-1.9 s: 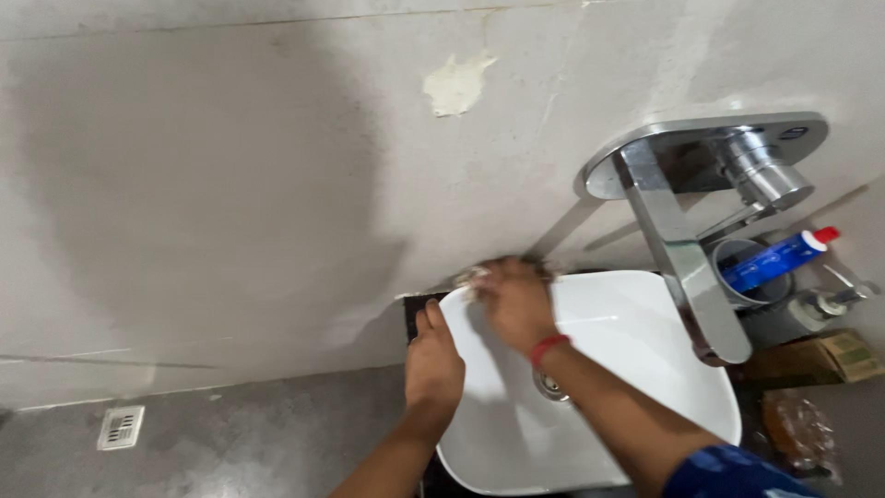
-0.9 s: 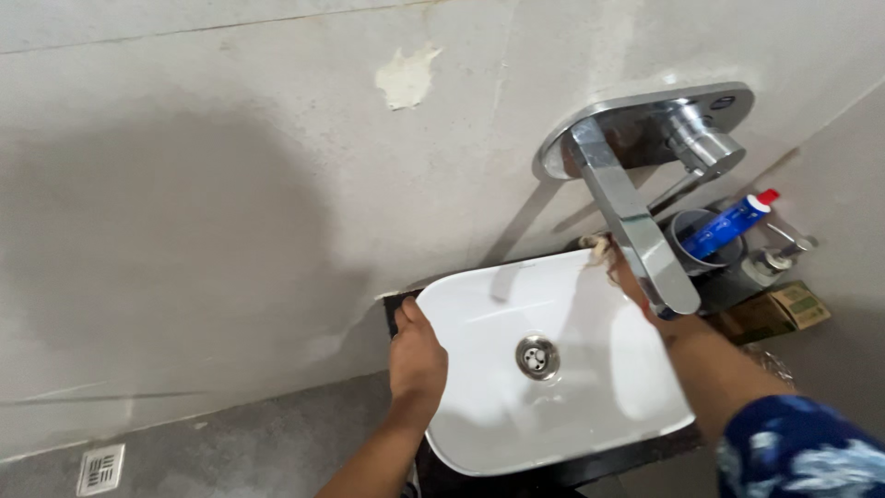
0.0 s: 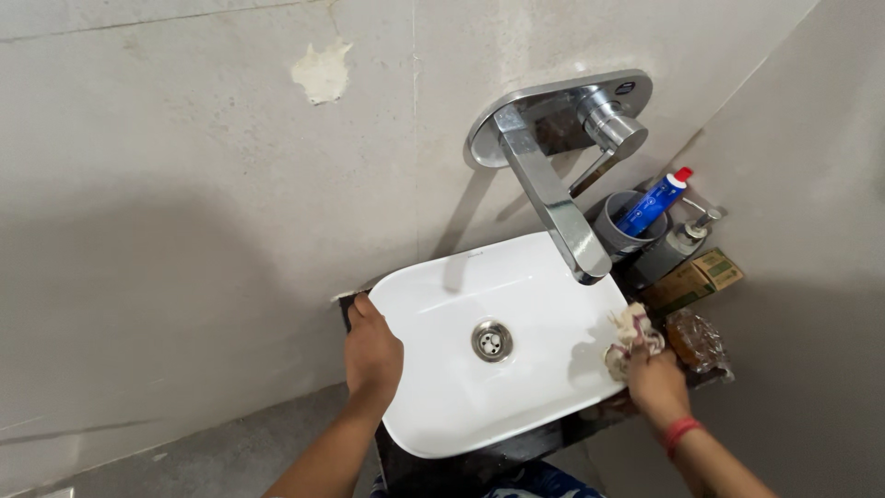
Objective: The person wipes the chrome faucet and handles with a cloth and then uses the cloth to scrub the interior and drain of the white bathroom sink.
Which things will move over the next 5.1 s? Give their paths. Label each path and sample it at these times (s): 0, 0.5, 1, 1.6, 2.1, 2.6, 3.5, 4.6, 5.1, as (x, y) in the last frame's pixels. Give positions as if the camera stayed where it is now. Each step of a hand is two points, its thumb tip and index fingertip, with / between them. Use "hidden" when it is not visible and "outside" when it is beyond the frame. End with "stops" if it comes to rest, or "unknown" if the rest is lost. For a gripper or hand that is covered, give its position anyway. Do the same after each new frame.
cream cloth with maroon stripes: (632, 339) (564, 411) (355, 407) (370, 372) (414, 305) (449, 253) (441, 257) (563, 285) (548, 365)
left hand: (376, 332)/(361, 302) (376, 333)/(360, 300) (381, 321)/(373, 304) (300, 307)/(319, 318) (355, 319)/(325, 300) (405, 333)/(363, 295) (396, 335)/(366, 292) stops
right hand: (641, 336)/(658, 358) (521, 399)/(498, 399) (364, 373)/(341, 392) (390, 464)/(385, 441) (358, 318)/(368, 311) (459, 245)/(473, 244) (464, 257)/(458, 250) (595, 312)/(608, 297) (516, 407)/(510, 404)

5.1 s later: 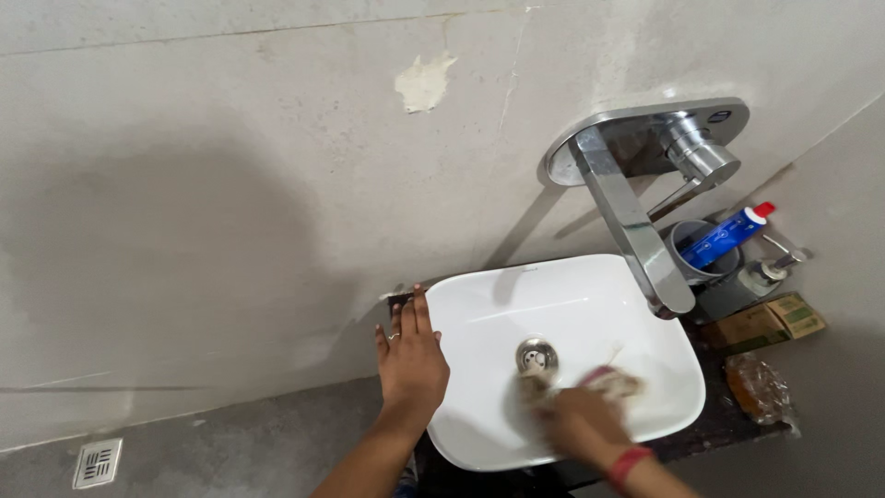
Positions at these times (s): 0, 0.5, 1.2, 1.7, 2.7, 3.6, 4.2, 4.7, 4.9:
cream cloth with maroon stripes: (588, 386) (508, 404) (532, 413) (586, 448) (537, 380) (526, 364) (578, 398) (473, 409) (470, 411)
left hand: (434, 335)/(412, 287) (433, 334)/(413, 285) (432, 333)/(412, 287) (460, 340)/(442, 284) (485, 331)/(520, 353) (512, 328)/(502, 331) (446, 323)/(408, 290) (428, 340)/(413, 290) (428, 341)/(415, 289)
right hand: (550, 424)/(543, 420) (525, 441)/(509, 431) (559, 436)/(551, 431) (609, 479)/(606, 465) (568, 365)/(559, 355) (543, 397)/(528, 318) (590, 415)/(584, 406) (503, 433)/(479, 408) (515, 442)/(466, 411)

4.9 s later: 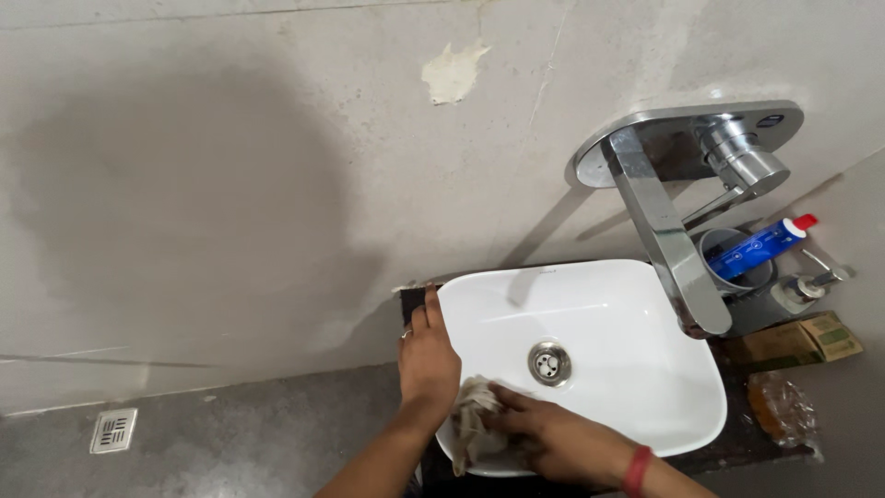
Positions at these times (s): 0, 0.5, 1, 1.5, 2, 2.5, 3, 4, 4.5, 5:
cream cloth with maroon stripes: (476, 419) (462, 326) (587, 310) (560, 382) (481, 332) (611, 333) (476, 394) (473, 277) (561, 267) (485, 277)
right hand: (520, 455)/(472, 419) (473, 363)/(464, 341) (610, 333)/(598, 316) (564, 423)/(558, 383) (495, 368)/(491, 327) (604, 362)/(632, 337) (464, 431)/(481, 389) (491, 310)/(474, 268) (568, 286)/(572, 254) (497, 277)/(494, 274)

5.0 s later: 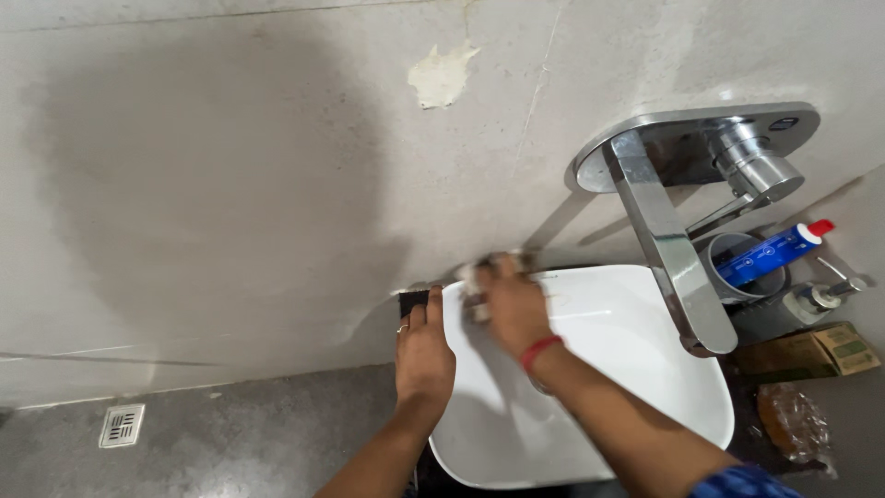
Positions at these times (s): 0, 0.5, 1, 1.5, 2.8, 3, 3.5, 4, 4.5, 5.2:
cream cloth with maroon stripes: (483, 282) (572, 281) (629, 290) (649, 363) (472, 298) (488, 373) (591, 421) (483, 418) (607, 398) (487, 337)
left hand: (427, 337)/(431, 290) (425, 340)/(429, 293) (422, 340)/(428, 294) (423, 341)/(427, 294) (428, 331)/(433, 292) (427, 327)/(433, 289) (426, 321)/(428, 293) (429, 318)/(429, 294) (429, 317)/(428, 293) (423, 324)/(428, 293)
right hand: (495, 283)/(492, 279) (568, 295)/(586, 273) (620, 312)/(647, 280) (695, 420)/(707, 440) (471, 344)/(473, 284) (459, 424)/(458, 363) (584, 463)/(575, 426) (452, 470)/(452, 419) (567, 451)/(589, 408) (510, 376)/(482, 339)

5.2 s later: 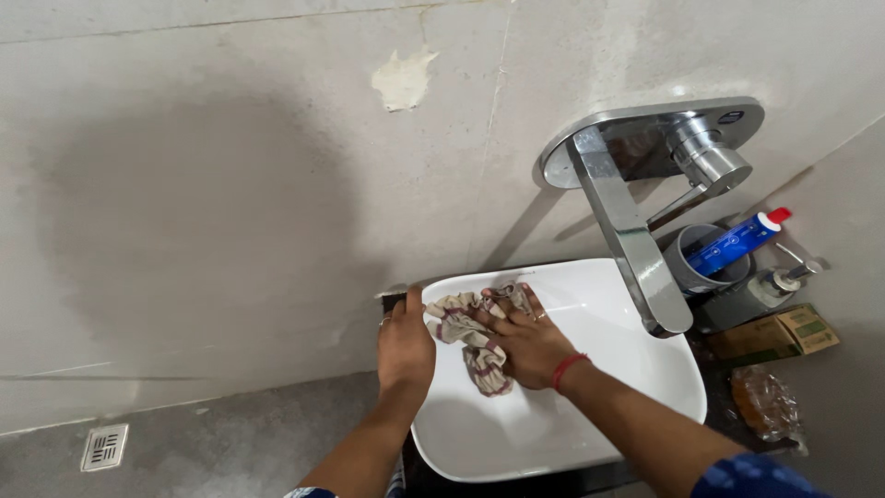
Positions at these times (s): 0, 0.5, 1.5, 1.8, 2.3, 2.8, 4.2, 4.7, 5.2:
cream cloth with maroon stripes: (477, 332) (596, 353) (590, 425) (494, 436) (530, 434) (497, 433) (505, 444) (561, 429) (515, 444)
right hand: (501, 369)/(472, 335) (584, 405)/(591, 346) (624, 478)/(588, 424) (521, 484)/(493, 416) (571, 483)/(539, 424) (532, 461)/(492, 424) (543, 473)/(501, 430) (590, 464)/(543, 416) (548, 461)/(512, 423)

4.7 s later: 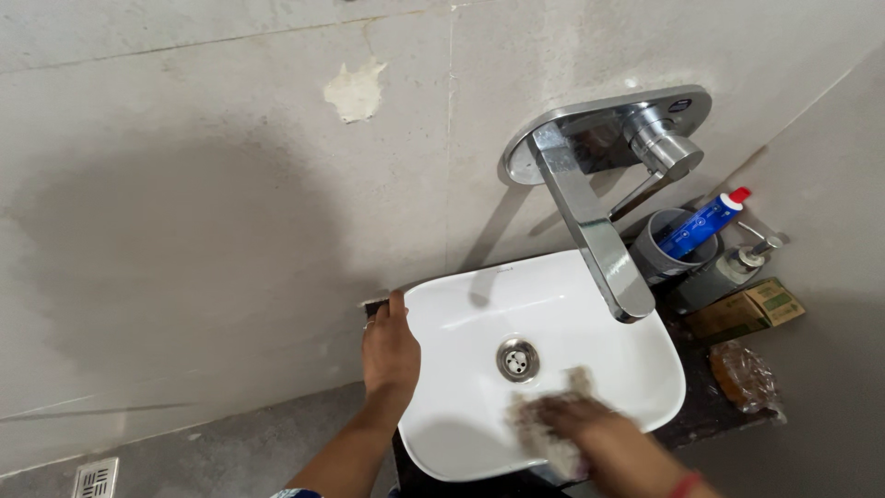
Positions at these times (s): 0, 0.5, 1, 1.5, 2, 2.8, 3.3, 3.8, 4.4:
cream cloth with maroon stripes: (550, 422) (506, 441) (553, 425) (504, 441) (601, 335) (458, 371) (497, 297) (585, 372) (510, 381)
right hand: (580, 454)/(532, 411) (539, 455)/(502, 420) (571, 441)/(535, 403) (544, 453)/(515, 415) (643, 373)/(628, 339) (466, 437)/(427, 403) (503, 344)/(484, 310) (542, 418)/(569, 392) (534, 421)/(523, 404)

